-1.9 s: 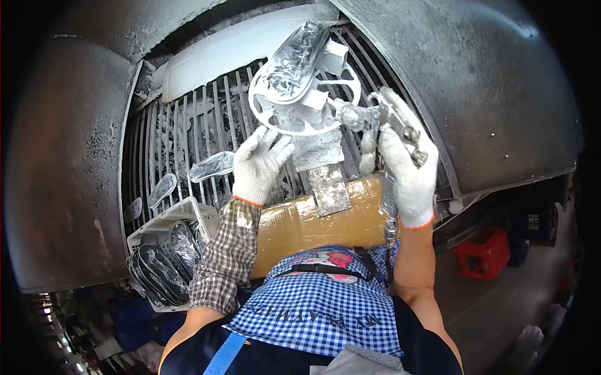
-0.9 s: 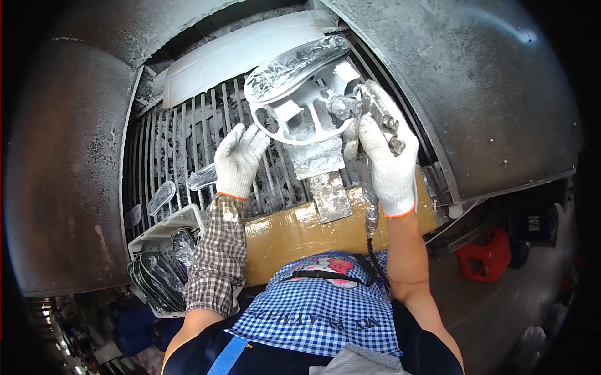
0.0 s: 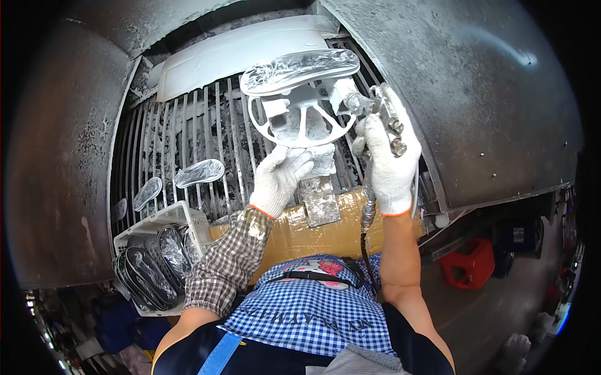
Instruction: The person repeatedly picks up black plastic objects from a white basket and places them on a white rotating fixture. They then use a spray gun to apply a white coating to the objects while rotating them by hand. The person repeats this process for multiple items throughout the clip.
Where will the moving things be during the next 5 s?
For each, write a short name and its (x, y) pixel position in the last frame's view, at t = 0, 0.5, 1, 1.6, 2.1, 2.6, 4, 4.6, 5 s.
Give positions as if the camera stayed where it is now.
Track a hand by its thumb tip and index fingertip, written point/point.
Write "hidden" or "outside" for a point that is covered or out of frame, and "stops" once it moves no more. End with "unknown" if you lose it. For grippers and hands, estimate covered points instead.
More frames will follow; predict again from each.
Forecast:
metal spray gun: (377, 111) (387, 118) (417, 130) (415, 147) (407, 148) (382, 137) (379, 137) (383, 191) (384, 195)
film-covered shoe sole: (300, 71) (300, 71) (304, 69) (306, 71) (302, 68) (303, 70) (302, 69) (298, 68) (287, 67)
left hand: (281, 151)/(295, 143) (273, 148)/(286, 139) (256, 144)/(272, 134) (256, 142)/(266, 138) (280, 150)/(294, 139) (253, 145)/(267, 137) (262, 141)/(266, 134) (307, 78)/(308, 77) (301, 85)/(294, 68)
right hand: (372, 121)/(384, 92) (382, 124)/(389, 98) (413, 137)/(423, 112) (418, 157)/(424, 128) (414, 159)/(418, 126) (382, 147)/(386, 113) (377, 148)/(383, 115) (369, 205)/(387, 169) (373, 204)/(387, 174)

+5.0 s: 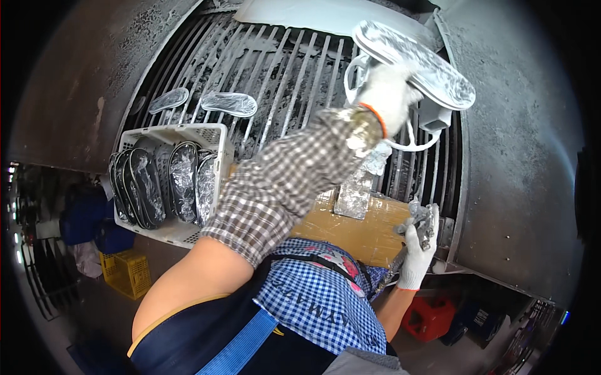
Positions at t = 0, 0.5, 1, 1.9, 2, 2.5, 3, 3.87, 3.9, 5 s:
metal spray gun: (422, 223) (411, 224) (406, 223) (397, 210) (396, 210) (397, 212) (394, 210) (377, 206) (377, 207) (382, 218)
film-covered shoe sole: (414, 64) (277, 61) (298, 94) (289, 90) stops
film-covered shoe sole: hidden hidden hidden (164, 171) (165, 177) (172, 175) (158, 155) (375, 171) (379, 171) (416, 178)
left hand: (417, 87)/(419, 69) (271, 62)/(269, 60) (288, 96)/(292, 96) (201, 146)/(191, 136) (196, 150)/(178, 139) (197, 153)/(182, 145) (146, 138)/(137, 137) (332, 169)/(358, 160) (333, 169)/(360, 161) (381, 165)/(381, 141)
right hand: (411, 226)/(432, 206) (400, 227)/(420, 208) (400, 225)/(415, 207) (388, 213)/(403, 191) (388, 213)/(403, 191) (391, 216)/(406, 194) (386, 215)/(402, 194) (367, 214)/(392, 184) (367, 215)/(391, 183) (370, 230)/(385, 191)

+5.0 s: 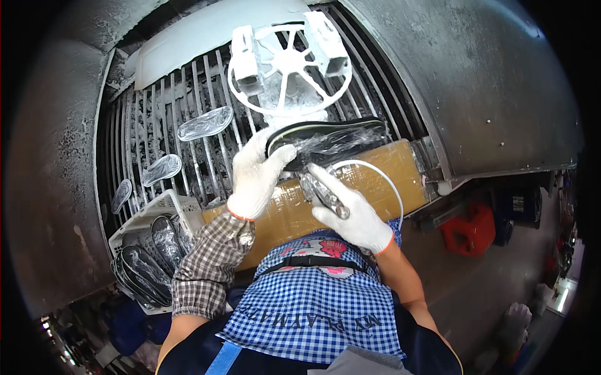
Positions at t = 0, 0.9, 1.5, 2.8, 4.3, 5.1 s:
metal spray gun: (324, 193) (340, 190) (342, 188) (324, 70) (417, 83) (426, 109)
film-covered shoe sole: (326, 142) (271, 21) (274, 24) (272, 26) (275, 26) (283, 26)
left hand: (291, 150)/(283, 128) (211, 23)/(212, 14) (218, 27)/(212, 21) (285, 124)/(290, 108) (258, 123)/(268, 109) (229, 118)/(236, 111)
right hand: (319, 210)/(314, 167) (329, 203)/(331, 168) (330, 202)/(333, 165) (319, 88)/(325, 46) (422, 88)/(423, 59) (429, 122)/(429, 87)

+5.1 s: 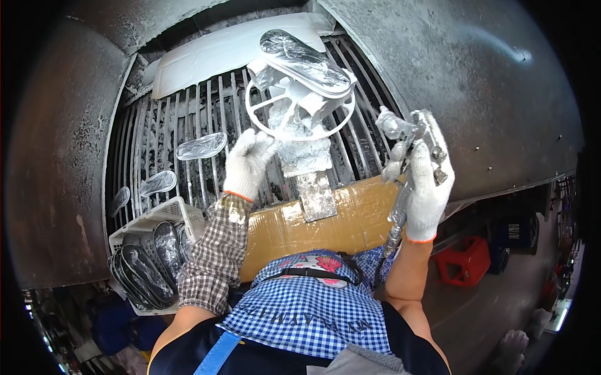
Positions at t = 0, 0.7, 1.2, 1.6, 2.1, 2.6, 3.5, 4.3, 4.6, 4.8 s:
metal spray gun: (413, 135) (398, 135) (372, 121) (391, 112) (349, 113) (374, 106) (391, 115) (399, 132) (414, 127) (426, 133)
left hand: (250, 137)/(256, 132) (267, 141)/(279, 131) (243, 131)/(255, 124) (237, 125)/(246, 121) (253, 134)/(263, 130) (266, 138)/(279, 129) (252, 134)/(265, 125) (259, 134)/(267, 132) (278, 139)/(291, 132) (271, 138)/(285, 129)
right hand: (415, 145)/(417, 118) (408, 138)/(410, 110) (374, 128)/(374, 101) (392, 116)/(394, 93) (349, 121)/(352, 92) (374, 117)/(377, 92) (394, 122)/(397, 97) (403, 143)/(410, 113) (417, 137)/(420, 110) (428, 139)/(432, 114)

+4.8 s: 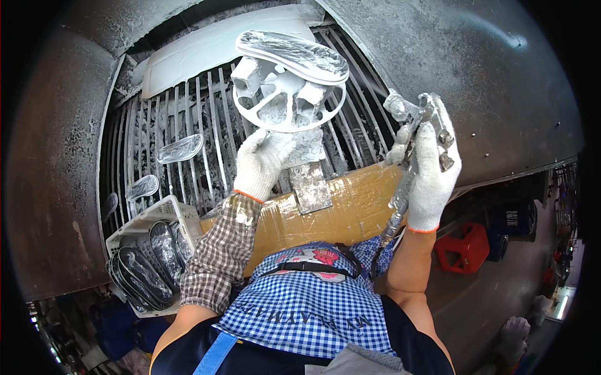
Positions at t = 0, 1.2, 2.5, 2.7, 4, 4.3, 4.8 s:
metal spray gun: (419, 120) (375, 117) (372, 98) (363, 105) (368, 177) (364, 177) (363, 177)
film-covered shoe sole: (292, 57) (289, 58) (285, 51) (286, 51) (189, 85) (201, 148) (228, 154)
left hand: (261, 132)/(275, 122) (232, 132)/(238, 130) (256, 131)/(270, 121) (254, 133)/(266, 124) (208, 95)/(201, 89) (201, 150)/(202, 145) (227, 160)/(234, 159)
right hand: (421, 126)/(424, 101) (380, 129)/(376, 99) (372, 111)/(375, 81) (368, 117)/(369, 86) (370, 183)/(372, 161) (366, 184)/(367, 162) (363, 184)/(365, 162)

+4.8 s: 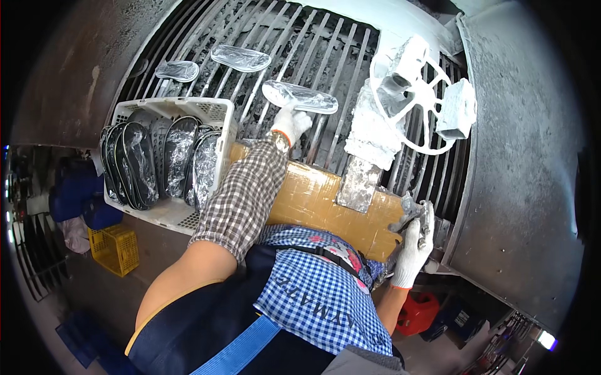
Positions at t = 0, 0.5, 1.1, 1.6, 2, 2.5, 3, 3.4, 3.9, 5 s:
metal spray gun: (417, 216) (409, 203) (405, 200) (406, 199) (405, 201) (402, 200) (402, 204) (409, 224) stops
film-covered shoe sole: (139, 165) (139, 165) (140, 153) (139, 154) (207, 157) (179, 133) (253, 49) (448, 60) (460, 69) (446, 66)
left hand: (295, 102)/(300, 106) (263, 118)/(275, 116) (143, 142)/(117, 138) (132, 144)/(115, 134) (199, 136)/(186, 116) (162, 121)/(149, 104) (205, 56)/(201, 42) (422, 33)/(410, 16) (441, 47)/(432, 37) (399, 19)/(380, 2)
right hand: (415, 221)/(426, 204) (411, 206)/(418, 191) (405, 198)/(415, 181) (408, 200)/(418, 184) (403, 201)/(412, 182) (402, 201)/(412, 184) (395, 210)/(407, 192) (403, 223)/(415, 208) stops

